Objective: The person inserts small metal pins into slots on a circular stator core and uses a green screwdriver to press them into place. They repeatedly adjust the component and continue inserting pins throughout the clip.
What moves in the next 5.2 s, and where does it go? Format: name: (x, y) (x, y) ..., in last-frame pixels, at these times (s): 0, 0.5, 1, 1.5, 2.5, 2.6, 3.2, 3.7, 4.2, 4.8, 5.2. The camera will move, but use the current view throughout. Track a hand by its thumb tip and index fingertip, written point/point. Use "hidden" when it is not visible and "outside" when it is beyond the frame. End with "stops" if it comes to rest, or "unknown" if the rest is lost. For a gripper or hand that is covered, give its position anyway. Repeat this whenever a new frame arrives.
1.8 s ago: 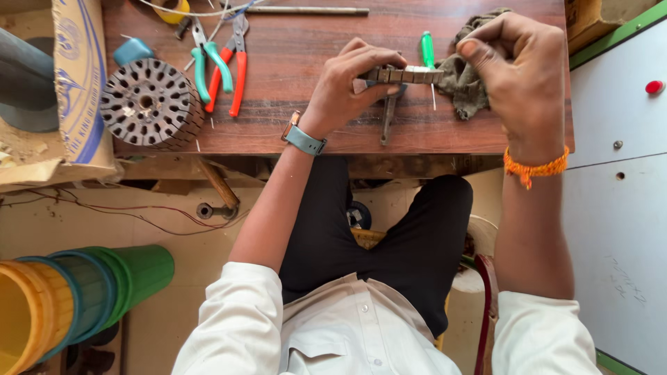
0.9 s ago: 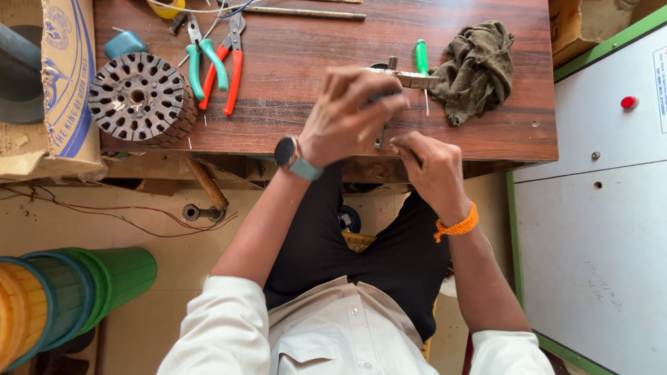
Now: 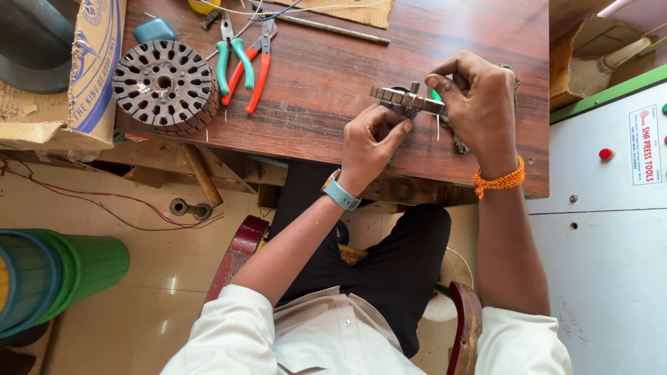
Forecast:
left hand: (408, 122)/(401, 122) (404, 114)/(397, 110) (413, 115)/(419, 88) (414, 114)/(422, 91) (408, 121)/(406, 122) (406, 119)/(405, 121) (404, 113)/(395, 111) (421, 117)/(430, 91) stops
right hand: (433, 77)/(436, 77) (428, 57)/(433, 57) (477, 71)/(479, 72) (420, 143)/(424, 143) (431, 79)/(434, 80) (425, 77)/(427, 77) (457, 67)/(457, 67) (487, 101)/(485, 100) (428, 138)/(430, 139) (433, 140)/(434, 139) (435, 135)/(435, 133)

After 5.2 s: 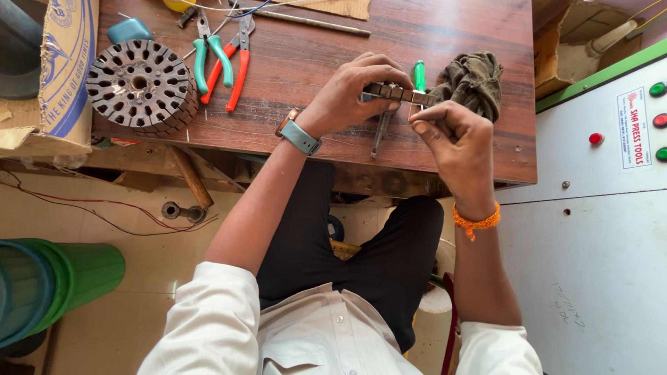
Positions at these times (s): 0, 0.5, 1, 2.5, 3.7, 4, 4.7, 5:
left hand: (399, 110)/(411, 85) (394, 111)/(408, 85) (385, 147)/(390, 135) (400, 106)/(406, 80) (395, 107)/(401, 83) (394, 107)/(400, 84) (391, 120)/(391, 112) (383, 113)/(386, 113)
right hand: (415, 125)/(415, 122) (388, 150)/(388, 146) (400, 168)/(402, 162) (468, 49)/(470, 46) (456, 115)/(455, 119) (395, 152)/(395, 146) (416, 93)/(420, 96) (405, 70)/(406, 69)

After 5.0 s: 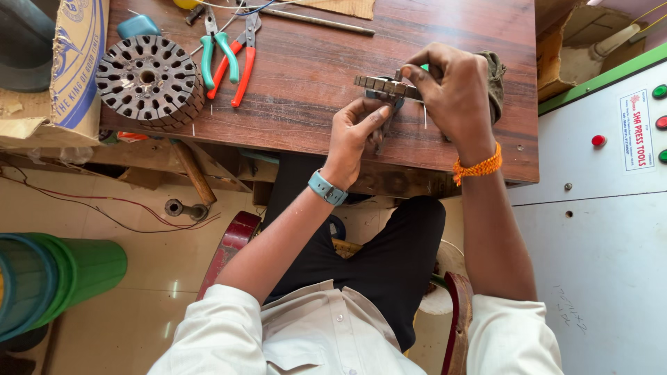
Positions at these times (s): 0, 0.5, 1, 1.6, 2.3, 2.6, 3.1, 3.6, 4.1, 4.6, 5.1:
left hand: (386, 109)/(389, 109) (387, 100)/(381, 98) (403, 103)/(408, 80) (401, 105)/(410, 80) (391, 123)/(390, 115) (387, 109)/(388, 105) (393, 104)/(391, 104) (403, 105)/(413, 77) (400, 106)/(410, 80) (380, 124)/(396, 108) (396, 127)/(393, 122)
right hand: (409, 67)/(409, 65) (437, 56)/(437, 54) (462, 82)/(465, 77) (412, 127)/(416, 124) (418, 126)/(417, 123) (414, 73)/(413, 71) (407, 59)/(411, 57) (455, 58)/(455, 58) (409, 116)/(411, 117) (390, 156)/(391, 150) (415, 96)/(422, 101)

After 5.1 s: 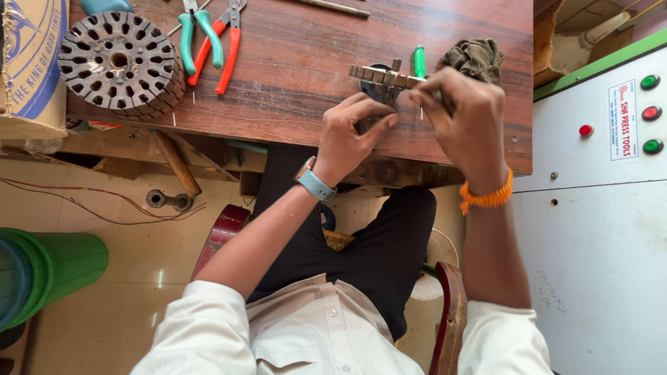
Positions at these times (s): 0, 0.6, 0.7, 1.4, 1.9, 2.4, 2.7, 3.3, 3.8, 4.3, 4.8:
slotted stator core on a shaft: (389, 78) (391, 80) (391, 78) (399, 81) (396, 80) (398, 81) (393, 79) (388, 78) (392, 78) (402, 83) (396, 80)
left hand: (393, 118)/(390, 113) (387, 95)/(383, 97) (383, 93)/(378, 92) (400, 96)/(407, 70) (398, 96)/(408, 71) (399, 100)/(409, 63) (379, 133)/(396, 118) (391, 102)/(368, 86) (381, 92)/(368, 100) (405, 99)/(413, 69) (397, 98)/(414, 70)
right hand: (415, 87)/(422, 91) (425, 25)/(428, 27) (431, 27)/(434, 29) (434, 86)/(442, 90) (410, 115)/(409, 114) (395, 143)/(391, 134) (397, 148)/(397, 143) (402, 55)/(409, 56) (426, 26)/(425, 28) (443, 75)/(448, 81) (423, 91)/(428, 93)

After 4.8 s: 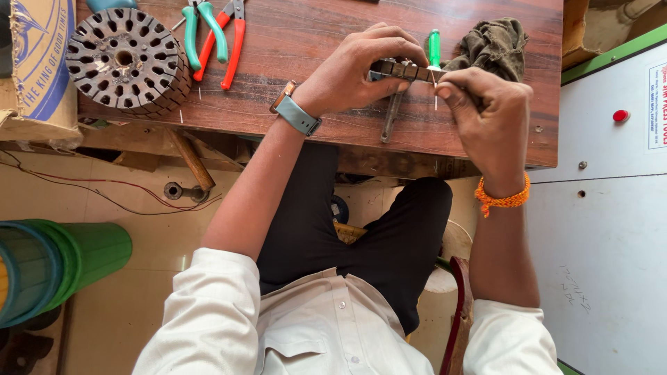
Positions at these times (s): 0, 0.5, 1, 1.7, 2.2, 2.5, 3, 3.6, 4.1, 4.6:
green-handled screwdriver: (435, 55) (435, 55) (435, 55) (435, 55) (435, 49) (518, 73) (503, 107) (471, 99) (450, 104) (438, 104)
left hand: (407, 90)/(426, 59) (399, 90)/(423, 59) (405, 91)/(422, 60) (420, 89)/(425, 61) (410, 103)/(427, 41) (409, 94)/(419, 57) stops
right hand: (435, 83)/(440, 84) (427, 86)/(427, 84) (415, 111)/(410, 107) (412, 150)/(423, 144) (432, 63)/(445, 29) (518, 66)/(521, 59) (485, 113)/(517, 105) (439, 97)/(481, 86) (419, 101)/(439, 86) (414, 92)/(432, 84)

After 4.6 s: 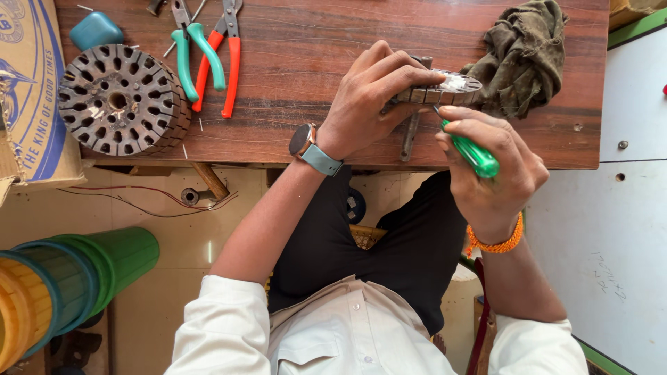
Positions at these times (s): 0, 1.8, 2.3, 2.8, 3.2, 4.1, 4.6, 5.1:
slotted stator core on a shaft: (432, 86) hidden hidden (297, 67) (304, 80) (436, 83) (439, 82) (439, 75)
green-handled screwdriver: (465, 144) (510, 255) (519, 237) (528, 217) (500, 251) (543, 244) (577, 177) (613, 129)
white bucket of copper scraps: (467, 260) (477, 236) (476, 220) (476, 205) (474, 212) stops
right hand: (436, 127)/(456, 121) (508, 246)/(522, 232) unknown

